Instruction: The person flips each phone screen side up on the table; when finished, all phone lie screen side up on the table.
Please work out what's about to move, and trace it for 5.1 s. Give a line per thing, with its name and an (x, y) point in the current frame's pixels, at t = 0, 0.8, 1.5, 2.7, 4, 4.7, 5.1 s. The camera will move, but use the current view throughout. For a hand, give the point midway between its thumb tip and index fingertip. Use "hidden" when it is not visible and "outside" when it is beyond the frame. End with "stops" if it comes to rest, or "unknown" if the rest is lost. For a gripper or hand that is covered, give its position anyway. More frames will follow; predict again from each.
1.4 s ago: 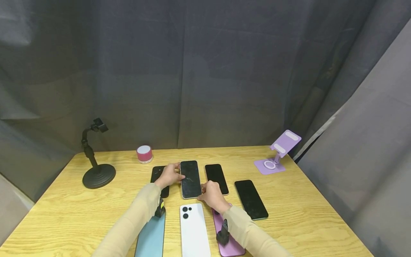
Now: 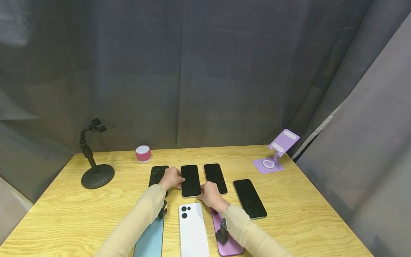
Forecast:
left hand: (191, 176) (189, 175) (171, 167) (165, 168) stops
right hand: (205, 195) (204, 195) (183, 193) (173, 190) (173, 191) (170, 195) (170, 187)

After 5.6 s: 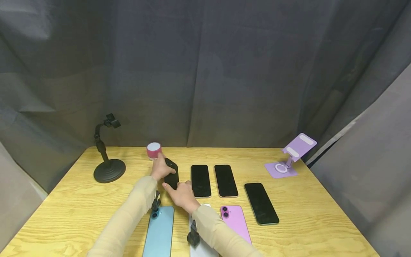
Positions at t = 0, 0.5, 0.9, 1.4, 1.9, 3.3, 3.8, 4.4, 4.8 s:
left hand: (177, 164) (180, 167) (179, 166) (182, 164) (177, 165) (172, 162) (173, 162) (173, 165) (173, 173)
right hand: (179, 184) (179, 186) (179, 184) (179, 184) (179, 179) (191, 183) (190, 186) (187, 191) (186, 195)

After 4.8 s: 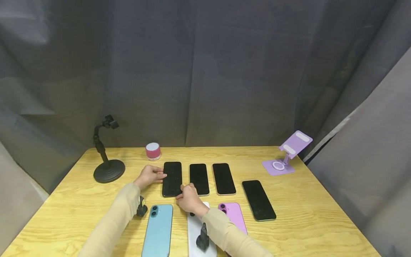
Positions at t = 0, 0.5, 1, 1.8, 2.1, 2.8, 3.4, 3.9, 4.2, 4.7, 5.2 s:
left hand: (172, 172) (172, 172) (173, 172) (172, 174) (172, 175) (177, 167) (224, 191) (231, 207) stops
right hand: (185, 193) (184, 194) (184, 194) (185, 194) (185, 194) (204, 186) (246, 213) (251, 239) stops

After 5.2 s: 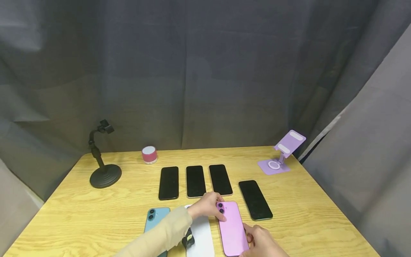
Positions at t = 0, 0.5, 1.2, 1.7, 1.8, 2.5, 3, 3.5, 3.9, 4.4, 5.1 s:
pink phone: (232, 228) (233, 228) (232, 227) (231, 225) (231, 226) (233, 224) (234, 225) (236, 224) (238, 222) (238, 221) (237, 226)
left hand: (230, 209) (230, 209) (231, 206) (233, 209) (233, 209) (233, 206) (240, 205) (239, 202) (234, 200) (233, 200) (231, 202)
right hand: (245, 237) (243, 236) (239, 234) (237, 232) (237, 232) (239, 229) (237, 226) (240, 219) (247, 214) (249, 209) (248, 209)

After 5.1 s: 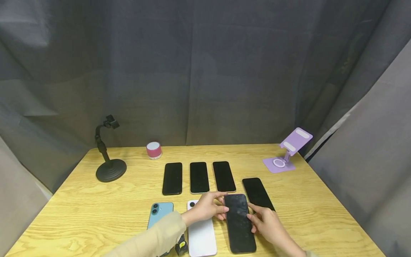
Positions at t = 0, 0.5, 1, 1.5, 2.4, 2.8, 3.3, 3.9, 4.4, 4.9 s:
left hand: (234, 199) (232, 202) (231, 204) (230, 204) (231, 206) (231, 206) (226, 200) (207, 199) (201, 206) (202, 207)
right hand: (251, 206) (250, 211) (249, 213) (248, 212) (248, 213) (248, 213) (241, 211) (217, 236) stops

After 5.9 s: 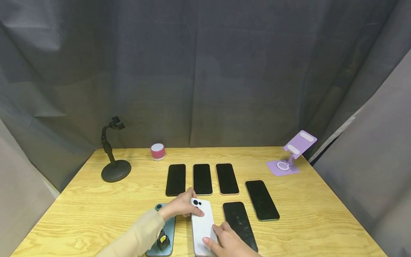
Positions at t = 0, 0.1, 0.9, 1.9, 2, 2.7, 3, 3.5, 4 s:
white phone: (204, 228) (205, 226) (208, 224) (207, 225) (208, 225) (210, 225) (212, 224) (211, 224) (208, 226)
left hand: (206, 205) (208, 203) (214, 203) (214, 193) (214, 194) (216, 201) (211, 199) (208, 199) (206, 200)
right hand: (214, 231) (213, 228) (212, 225) (210, 220) (210, 219) (213, 216) (217, 217) (225, 220) (223, 212)

